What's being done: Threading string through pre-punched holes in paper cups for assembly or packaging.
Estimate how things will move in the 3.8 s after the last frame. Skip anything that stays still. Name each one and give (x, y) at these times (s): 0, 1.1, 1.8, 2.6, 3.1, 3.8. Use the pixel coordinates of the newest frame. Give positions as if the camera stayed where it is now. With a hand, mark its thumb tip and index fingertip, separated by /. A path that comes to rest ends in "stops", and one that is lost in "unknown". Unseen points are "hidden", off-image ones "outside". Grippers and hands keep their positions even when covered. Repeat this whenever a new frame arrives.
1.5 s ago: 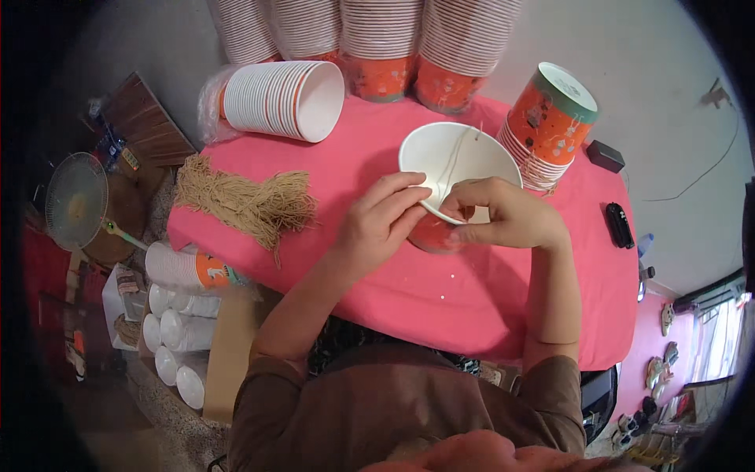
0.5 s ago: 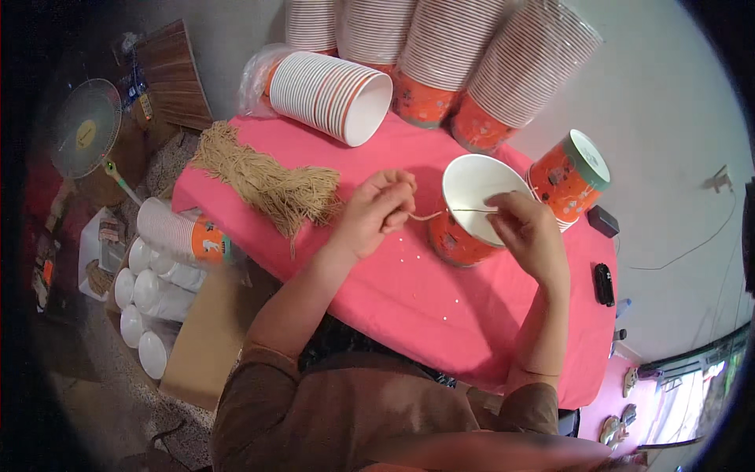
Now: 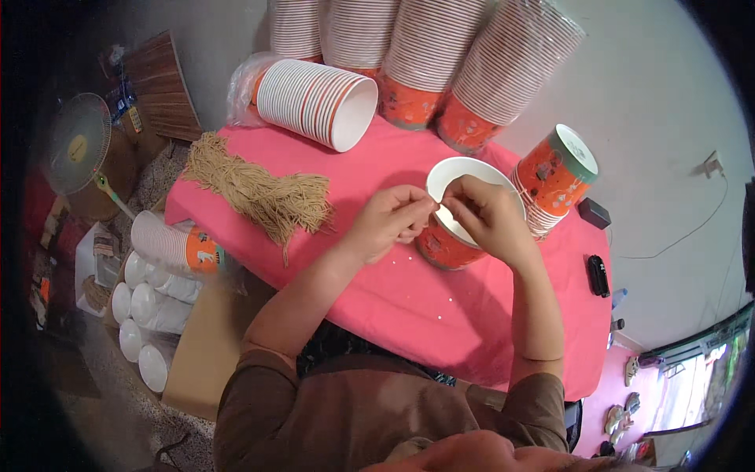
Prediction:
orange paper bucket: (468, 214) (465, 212) (453, 218) stops
tan twine string: (440, 205) (442, 202) (415, 200) (413, 200) (428, 208) (427, 201)
left hand: (429, 202)/(434, 206) (428, 202)/(433, 206) (413, 207)/(420, 203) (411, 204)/(410, 202) (410, 205)/(412, 204) (416, 204)/(420, 201)
right hand: (451, 204)/(453, 199) (456, 207)/(460, 198) (426, 200)/(433, 190) (421, 199)/(432, 202) (433, 210)/(430, 200) (438, 197)/(438, 193)

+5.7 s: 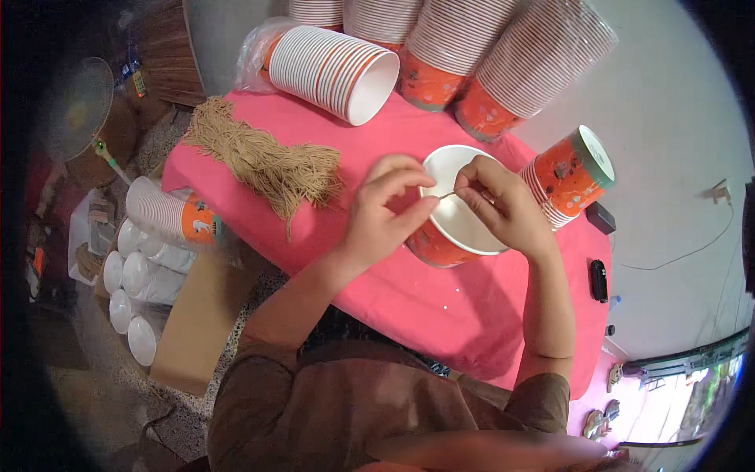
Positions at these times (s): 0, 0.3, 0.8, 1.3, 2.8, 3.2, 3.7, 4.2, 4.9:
orange paper bucket: (462, 208) (456, 209) (456, 220) (485, 195) (489, 207) (499, 216) (498, 214) (495, 217) (483, 191)
tan twine string: (446, 196) (437, 191) (450, 175) (478, 173) (463, 202) (461, 212) (469, 215) (491, 228) (501, 170)
left hand: (429, 196)/(432, 186) (419, 193)/(423, 193) (408, 195)/(410, 196) (437, 203)/(438, 203) (455, 205)/(453, 202) (458, 211)/(455, 208) (459, 214)/(459, 210) (465, 201)/(481, 191) (443, 137)/(450, 134)
right hand: (464, 195)/(465, 187) (460, 203)/(460, 193) (483, 164)/(486, 156) (513, 155)/(515, 149) (473, 205)/(471, 202) (466, 225)/(468, 218) (481, 232)/(480, 233) (514, 234)/(510, 226) (522, 263)/(542, 219)

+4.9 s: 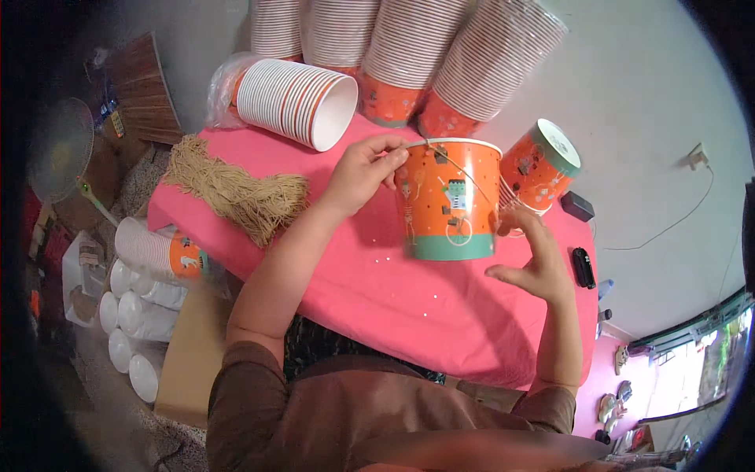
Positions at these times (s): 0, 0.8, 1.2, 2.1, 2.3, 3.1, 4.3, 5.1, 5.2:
orange paper bucket: (449, 197) (570, 130) (546, 157) (543, 162) stops
tan twine string: (465, 175) (565, 171) (540, 188) (533, 194) (532, 194) (530, 195) (528, 199) (530, 196) (529, 208)
left hand: (402, 151)/(409, 148) (387, 204)/(392, 201) (387, 208)/(393, 206) (387, 208)/(391, 207) (387, 209)/(391, 208) (391, 210)/(395, 208) (393, 215)/(398, 214) stops
right hand: (493, 260)/(506, 215) (622, 117)/(614, 119) (597, 141)/(589, 150) (589, 151)/(582, 158) (588, 152)/(581, 158) (580, 183)/(569, 191) (518, 216)/(531, 205) (538, 202)/(540, 205) (544, 215)/(546, 217)

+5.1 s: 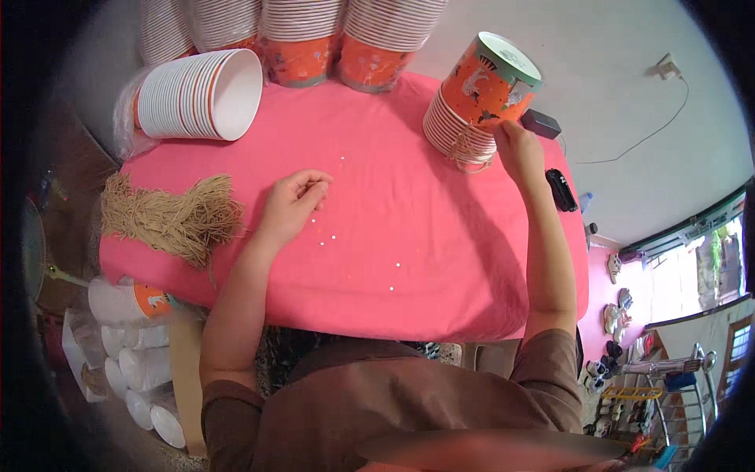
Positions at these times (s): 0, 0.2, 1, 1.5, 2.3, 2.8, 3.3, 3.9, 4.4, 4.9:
orange paper bucket: (236, 94) (236, 94) (236, 94) (239, 85) (345, 162) (352, 164) (364, 162) (337, 176) (346, 166) (352, 179)
tan twine string: hidden hidden hidden hidden hidden hidden (256, 249) (239, 217) hidden hidden
left hand: (324, 186)/(331, 183) (328, 186)/(335, 182) (225, 132)/(213, 108) (202, 141)/(192, 100) (198, 143)/(197, 135) (246, 234)/(243, 235) (339, 273)/(332, 271) (301, 203)/(297, 195) (291, 167)/(291, 163) (304, 190)/(304, 181)
right hand: (497, 130)/(499, 132) (507, 142)/(509, 144) (278, 148)/(281, 119) (208, 123)/(214, 116) (364, 196)/(373, 178) (369, 210)/(374, 193) (433, 197)/(422, 182) (399, 207)/(394, 192) (401, 197)/(389, 191) (420, 214)/(410, 208)

